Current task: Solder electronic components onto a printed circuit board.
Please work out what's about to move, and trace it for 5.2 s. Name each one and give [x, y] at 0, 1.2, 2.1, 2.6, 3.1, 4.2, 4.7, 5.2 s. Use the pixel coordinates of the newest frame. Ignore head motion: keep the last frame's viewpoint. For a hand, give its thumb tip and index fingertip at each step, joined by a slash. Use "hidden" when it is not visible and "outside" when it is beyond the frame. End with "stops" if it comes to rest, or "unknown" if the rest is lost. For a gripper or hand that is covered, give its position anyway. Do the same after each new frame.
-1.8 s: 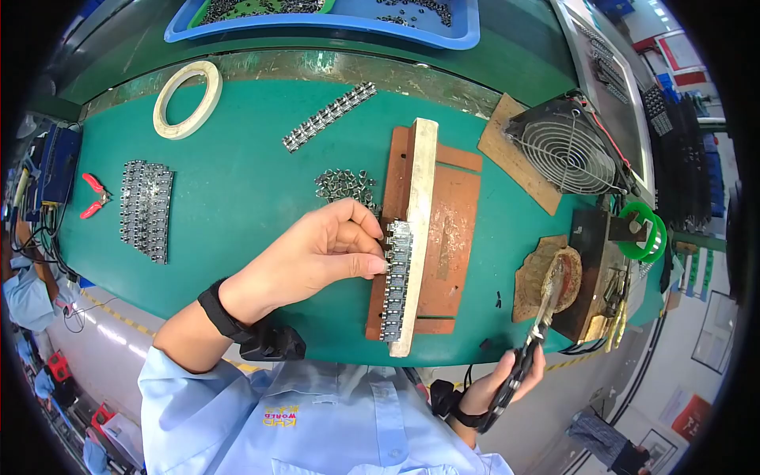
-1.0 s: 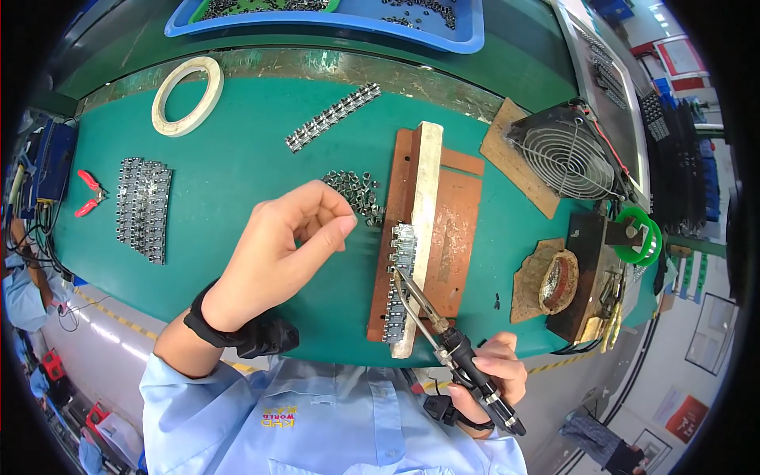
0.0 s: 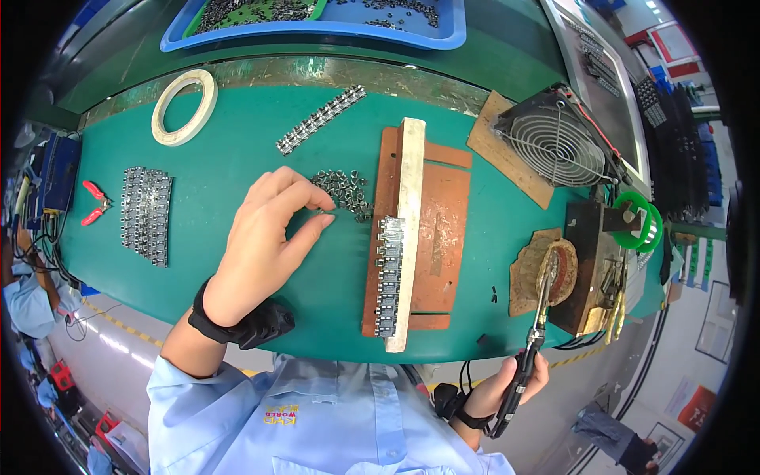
black soldering iron with solder feed tube: [531, 347] [466, 327] [438, 329] [456, 326] [474, 323] [501, 317] [500, 314] [492, 316]
small tactile switch: [334, 210] [372, 262] [374, 260] [376, 262] [376, 262] hidden hidden hidden
small tactile switch: hidden hidden hidden hidden hidden hidden [359, 215] [392, 291]
left hand: [317, 218]/[319, 208] [375, 256]/[372, 261] [364, 258]/[360, 271] [342, 235]/[343, 248] [311, 205]/[306, 208] [341, 186]/[337, 188] [354, 223]/[353, 214] [382, 297]/[383, 282]
right hand: [511, 357]/[534, 355] [448, 367]/[494, 336] [425, 376]/[462, 343] unknown

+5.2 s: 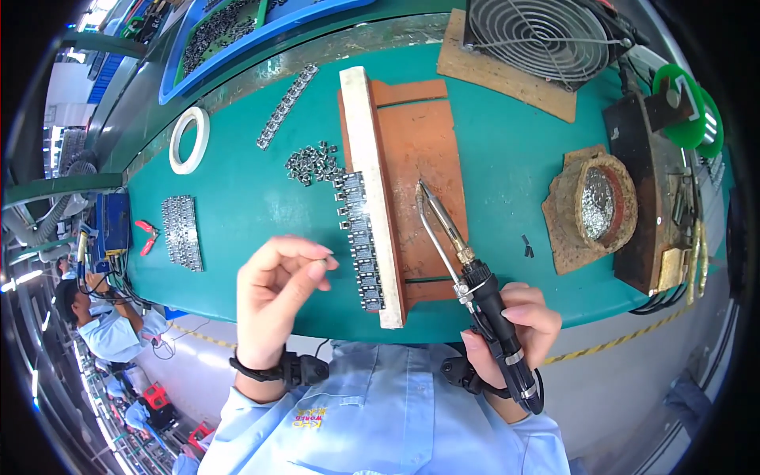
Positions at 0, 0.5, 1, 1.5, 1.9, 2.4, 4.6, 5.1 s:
black soldering iron with solder feed tube: [477, 283] [467, 273] [458, 270] [455, 272] [459, 270] [466, 268] [400, 317] [396, 319]
small tactile switch: [331, 258] [326, 242] [319, 237] [326, 236] [329, 233] [337, 230] hidden [316, 238]
left hand: [318, 265]/[319, 248] [314, 246]/[319, 234] [312, 246]/[314, 233] [318, 242]/[317, 230] [321, 238]/[318, 229] [330, 235]/[327, 226] unknown
right hand: [453, 337]/[511, 312] [444, 324]/[496, 300] [435, 322]/[486, 297] [433, 323]/[483, 296] [436, 322]/[486, 296] [441, 320]/[493, 293] [389, 365]/[414, 330] [387, 365]/[411, 333]

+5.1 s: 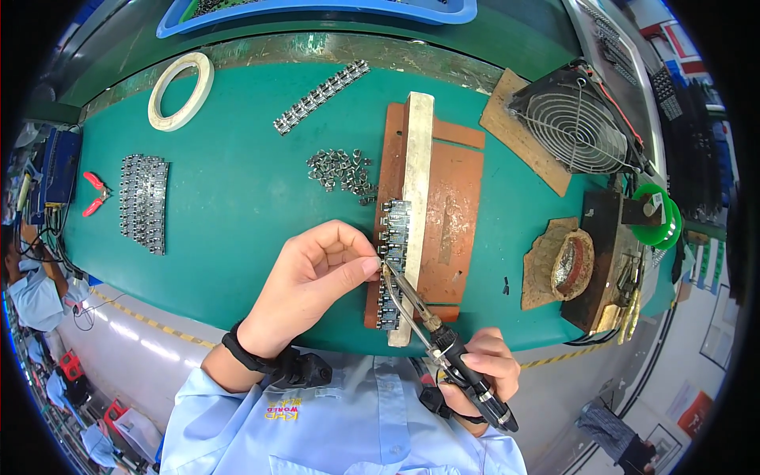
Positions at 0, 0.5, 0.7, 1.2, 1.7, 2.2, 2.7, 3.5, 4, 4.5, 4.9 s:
black soldering iron with solder feed tube: [444, 343] [445, 356] [440, 353] [436, 355] [499, 329] [531, 368] [522, 405] [516, 355] [519, 334] [487, 314] [462, 325]
small tactile switch: hidden hidden hidden hidden hidden hidden hidden [306, 204] [366, 304] [375, 291] [365, 289]
left hand: [375, 267]/[369, 262] [373, 267]/[369, 262] [373, 266]/[370, 261] [369, 269]/[366, 264] [372, 265]/[372, 262] [312, 313]/[308, 301] [285, 326]/[287, 304] [302, 216]/[295, 210] [354, 312]/[356, 301] [369, 293]/[375, 286] [355, 291]/[363, 283]
right hand: [428, 384]/[467, 356] [431, 388]/[468, 370] [428, 385]/[461, 368] [418, 399]/[455, 373] [469, 376]/[514, 341] [497, 390]/[539, 383] [498, 426]/[528, 415] [487, 377]/[523, 358] [493, 379]/[526, 342] [433, 365]/[471, 342] [399, 366]/[447, 357]

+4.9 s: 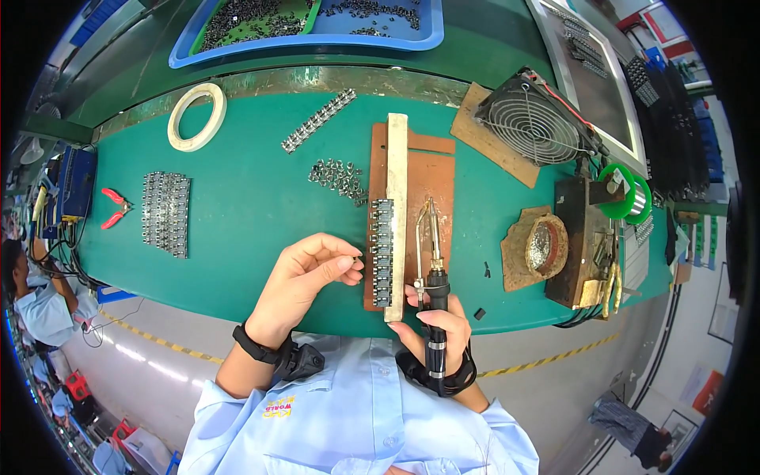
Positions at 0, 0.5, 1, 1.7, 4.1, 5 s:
black soldering iron with solder feed tube: [436, 286] [437, 282] [437, 279] [451, 284] [408, 321] [456, 289]
small tactile switch: [356, 259] [376, 251] [373, 249] [359, 250] stops
left hand: [349, 260]/[355, 255] [366, 252]/[363, 247] [368, 252]/[364, 247] [352, 252]/[352, 249] [347, 250]/[347, 247] [346, 250]/[346, 246]
right hand: [389, 325]/[424, 310] [400, 320]/[431, 304] [406, 314]/[427, 300] [416, 330]/[449, 305] [406, 350]/[418, 323] [438, 327]/[466, 298]

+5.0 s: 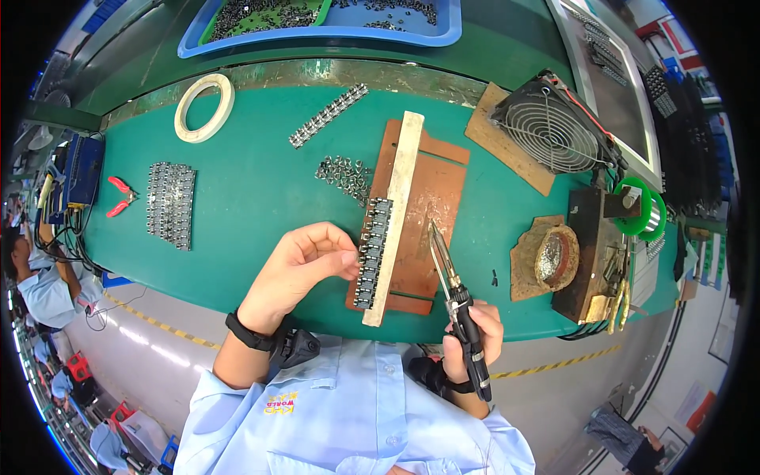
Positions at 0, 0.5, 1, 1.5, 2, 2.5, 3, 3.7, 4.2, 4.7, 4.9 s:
black soldering iron with solder feed tube: [460, 302] [471, 309] [467, 309] [464, 308] [464, 301] [464, 298] [465, 298] [414, 340] [407, 336] stops
small tactile switch: hidden hidden hidden [331, 263] [359, 269] [363, 267] [366, 268] [352, 271] stops
left hand: [348, 255]/[349, 251] [330, 194]/[332, 164] [312, 258]/[312, 234] [324, 269]/[320, 262] [350, 272]/[350, 267] [359, 270]/[352, 266] [359, 270]/[356, 267] [347, 271]/[345, 270] stops
right hand: [438, 339]/[469, 311] [451, 347]/[483, 317] unknown

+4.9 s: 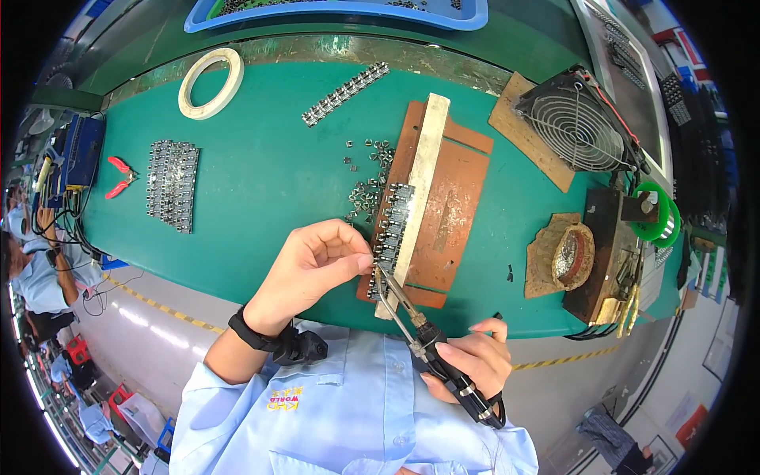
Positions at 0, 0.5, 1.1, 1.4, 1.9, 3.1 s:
black soldering iron with solder feed tube: [427, 338] [426, 339] [485, 312] [495, 306] [495, 310] [490, 304]
small tactile switch: hidden hidden hidden hidden [345, 238] [357, 261]
left hand: [366, 259]/[367, 258] [367, 259]/[367, 258] [373, 261]/[369, 257] [347, 229]/[342, 217] [340, 241]/[339, 235] [350, 260]/[357, 256]
right hand: [424, 368]/[439, 345] [423, 369]/[436, 346] [460, 355]/[493, 318] [476, 347]/[505, 310] [473, 353]/[502, 316] [473, 346]/[500, 311]

